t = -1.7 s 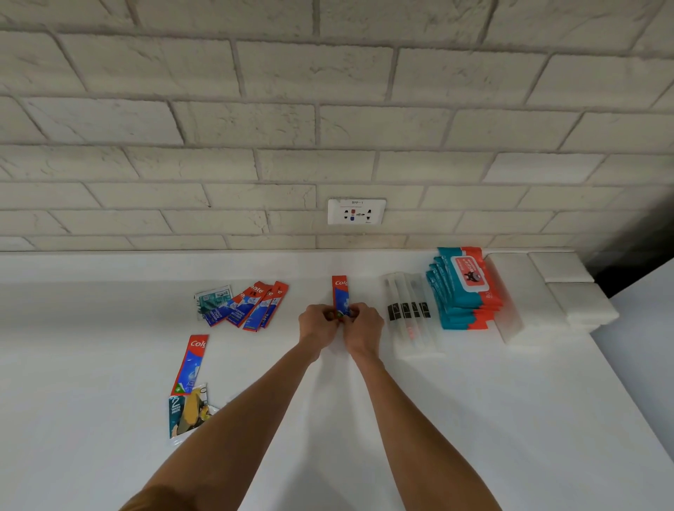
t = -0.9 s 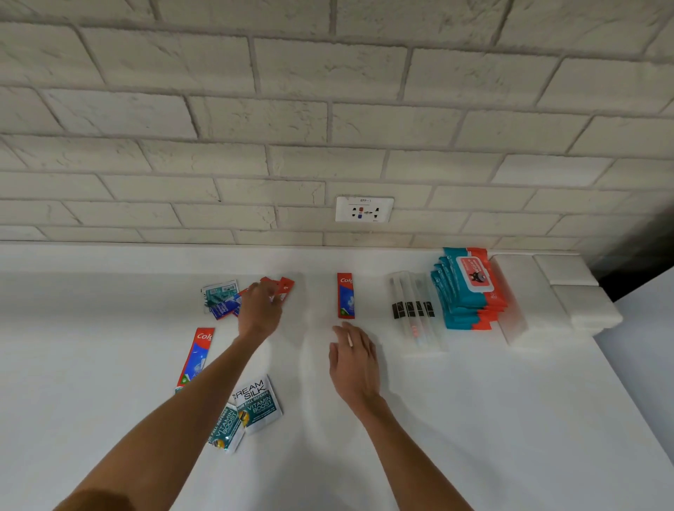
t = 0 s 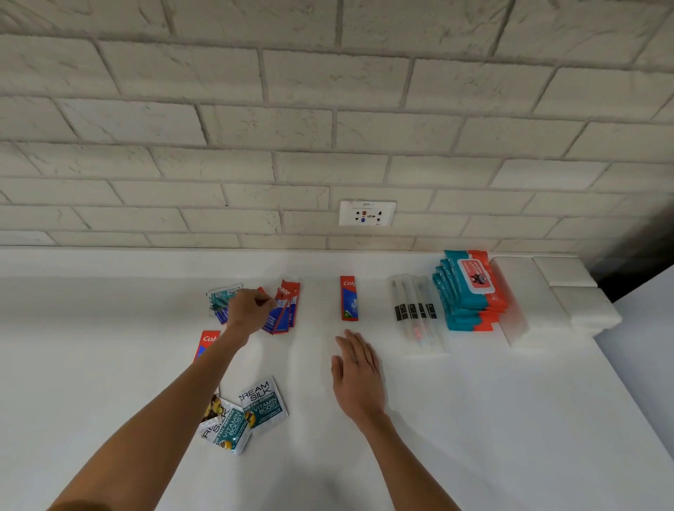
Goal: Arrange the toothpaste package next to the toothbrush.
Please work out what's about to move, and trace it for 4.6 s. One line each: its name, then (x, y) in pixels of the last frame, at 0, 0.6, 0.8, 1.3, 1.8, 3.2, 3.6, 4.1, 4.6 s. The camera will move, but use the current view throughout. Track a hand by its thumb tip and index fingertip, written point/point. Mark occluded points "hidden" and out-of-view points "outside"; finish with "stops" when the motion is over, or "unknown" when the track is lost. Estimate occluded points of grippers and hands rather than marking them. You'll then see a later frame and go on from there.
red and blue Colgate toothpaste sachet: (261, 300) (349, 313) (366, 309) (374, 307) (376, 303) (375, 297) stops
red and blue Colgate toothpaste sachet: (277, 311) (277, 311) (277, 311) (277, 311) (277, 311) (277, 311) (277, 311) (289, 303) hidden
left hand: (273, 303)/(272, 305) (341, 311)/(337, 313) (351, 315)/(348, 313) (341, 323)/(341, 312) (349, 319)/(344, 301) (361, 303)/(351, 288) (356, 302)/(346, 285) (285, 327)/(272, 312) (278, 331)/(266, 327)
right hand: (337, 356)/(340, 339) (361, 334)/(366, 326) (378, 329)/(378, 321) (377, 326)/(381, 318) (360, 339)/(373, 319) (358, 326)/(374, 306) (357, 325)/(373, 304) (330, 360)/(334, 340) (332, 362)/(336, 340)

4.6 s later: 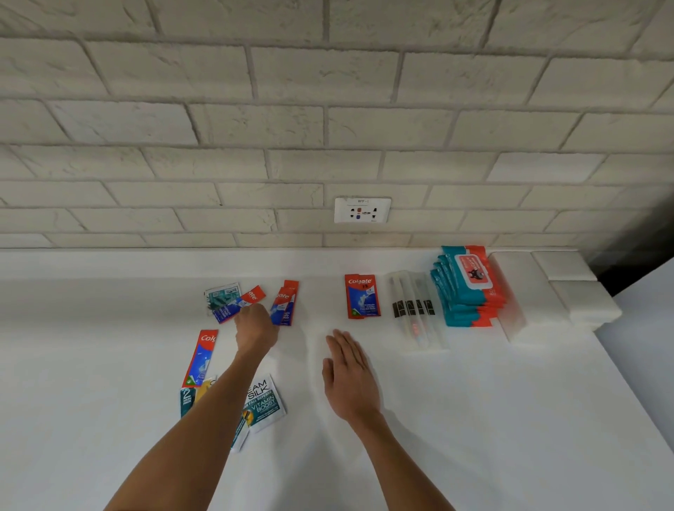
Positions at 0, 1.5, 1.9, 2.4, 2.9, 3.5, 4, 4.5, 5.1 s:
red and blue Colgate toothpaste sachet: hidden (314, 385) (326, 365) (363, 322) (370, 292) (367, 292) (370, 293) (370, 289) (371, 295)
left hand: (275, 329)/(264, 325) (301, 411)/(302, 403) (318, 398)/(309, 384) (353, 344)/(349, 340) (355, 331)/(350, 306) (356, 337)/(358, 309) (356, 337)/(359, 311) (350, 330)/(353, 307) (276, 293)/(276, 287)
right hand: (329, 360)/(333, 337) (310, 386)/(317, 365) (327, 356)/(336, 352) (368, 339)/(372, 328) (388, 299)/(383, 297) (366, 304)/(370, 288) (365, 312)/(373, 295) (362, 314)/(373, 294) (292, 325)/(293, 303)

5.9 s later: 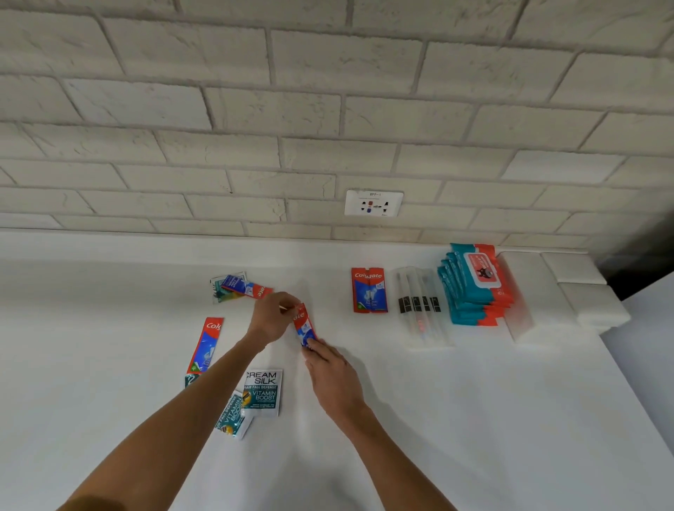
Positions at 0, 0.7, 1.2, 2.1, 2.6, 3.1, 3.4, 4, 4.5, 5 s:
red and blue Colgate toothpaste sachet: (303, 326) (330, 342) (362, 313) (378, 287) (378, 282) (376, 281) (377, 274) (377, 288) stops
red and blue Colgate toothpaste sachet: (247, 288) (247, 288) (247, 288) (247, 288) (247, 288) (247, 288) (247, 288) (254, 290) (264, 302) (312, 321)
left hand: (294, 311)/(296, 306) (327, 354)/(323, 351) (356, 333)/(352, 331) (363, 315)/(360, 294) (358, 320)/(362, 298) (358, 319)/(363, 298) (342, 304)/(344, 285) (246, 296)/(255, 283) (262, 299)/(262, 298) (305, 314)/(304, 315)
right hand: (305, 379)/(304, 356) (333, 367)/(334, 360) (368, 333)/(371, 328) (391, 289)/(386, 293) (370, 298)/(376, 279) (367, 301)/(374, 281) (365, 297)/(372, 278) (319, 349)/(321, 327) (322, 351)/(322, 327) (329, 339)/(332, 330)

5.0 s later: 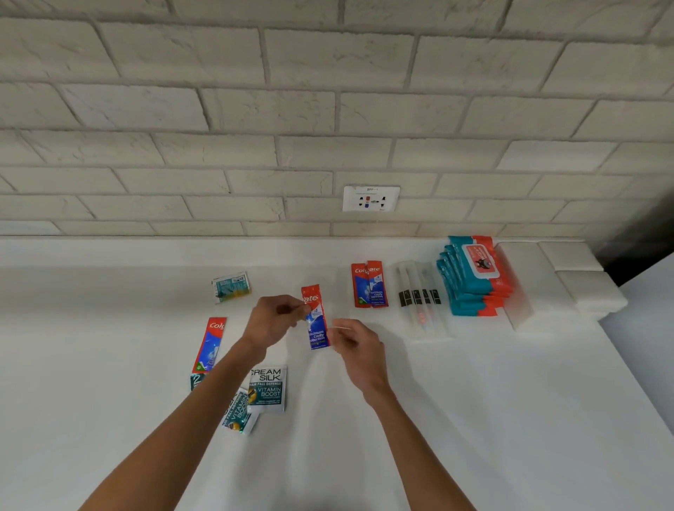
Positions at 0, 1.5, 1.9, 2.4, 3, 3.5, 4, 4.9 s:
red and blue Colgate toothpaste sachet: (315, 316) (381, 279) stops
red and blue Colgate toothpaste sachet: (210, 345) (210, 345) (210, 345) (210, 345) (210, 345) (214, 331) (224, 336) (309, 329)
left hand: (307, 310)/(306, 311) (356, 308)/(355, 294) (363, 324)/(365, 297) (364, 323)/(366, 293) (317, 315)/(317, 301) (225, 344)/(209, 333) (228, 348)/(212, 335) (306, 322)/(310, 331)
right hand: (332, 334)/(334, 325) (397, 296)/(395, 288) (395, 299)/(393, 293) (392, 291)/(388, 291) (345, 325)/(348, 310) (325, 353)/(330, 327) (325, 354)/(331, 329) (318, 344)/(323, 338)

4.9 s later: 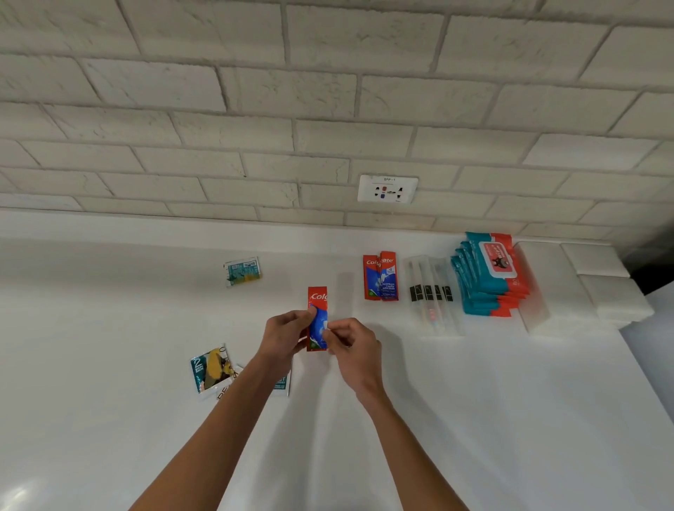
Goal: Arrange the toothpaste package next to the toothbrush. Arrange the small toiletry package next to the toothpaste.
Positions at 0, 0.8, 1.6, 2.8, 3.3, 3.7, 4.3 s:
red and blue Colgate toothpaste sachet: (317, 318) (366, 276) stops
white and teal Cream Silk sachet: (281, 381) (281, 381) (281, 381) (281, 381) (281, 381) (281, 381) (243, 386)
left hand: (314, 311)/(318, 320) (358, 294)/(352, 293) (366, 291)/(364, 289) (357, 287)/(358, 285) (347, 301)/(347, 293) (282, 347)/(286, 346) (241, 414)/(253, 381)
right hand: (325, 333)/(331, 328) (379, 289)/(385, 287) (377, 303)/(396, 278) (381, 298)/(393, 278) (363, 310)/(383, 287) (321, 356)/(330, 338) (250, 411)/(267, 387)

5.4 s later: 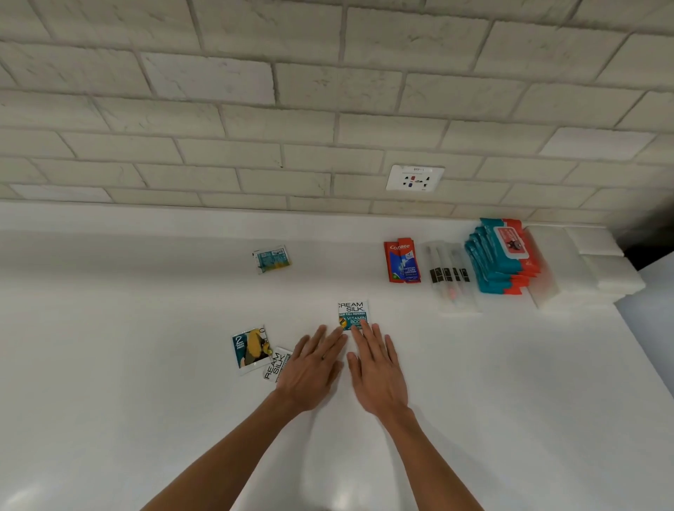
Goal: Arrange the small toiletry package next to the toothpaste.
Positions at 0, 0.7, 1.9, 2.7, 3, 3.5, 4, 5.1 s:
white and teal Cream Silk sachet: (354, 316) (354, 276) (364, 252) stops
white and teal Cream Silk sachet: (279, 366) (279, 366) (279, 366) (279, 366) (279, 366) (289, 366) (314, 367) (363, 257)
left hand: (339, 360)/(340, 334) (346, 317)/(346, 292) (348, 286)/(354, 266) (336, 282)/(340, 263) (299, 307)/(308, 299) (273, 380)/(272, 362) (281, 380)/(280, 365) (350, 277)/(351, 277)
right hand: (354, 354)/(361, 327) (353, 319)/(362, 296) (357, 286)/(368, 270) (350, 292)/(357, 275) (325, 326)/(329, 309) (287, 379)/(301, 349) (315, 370)/(319, 363) (376, 273)/(374, 269)

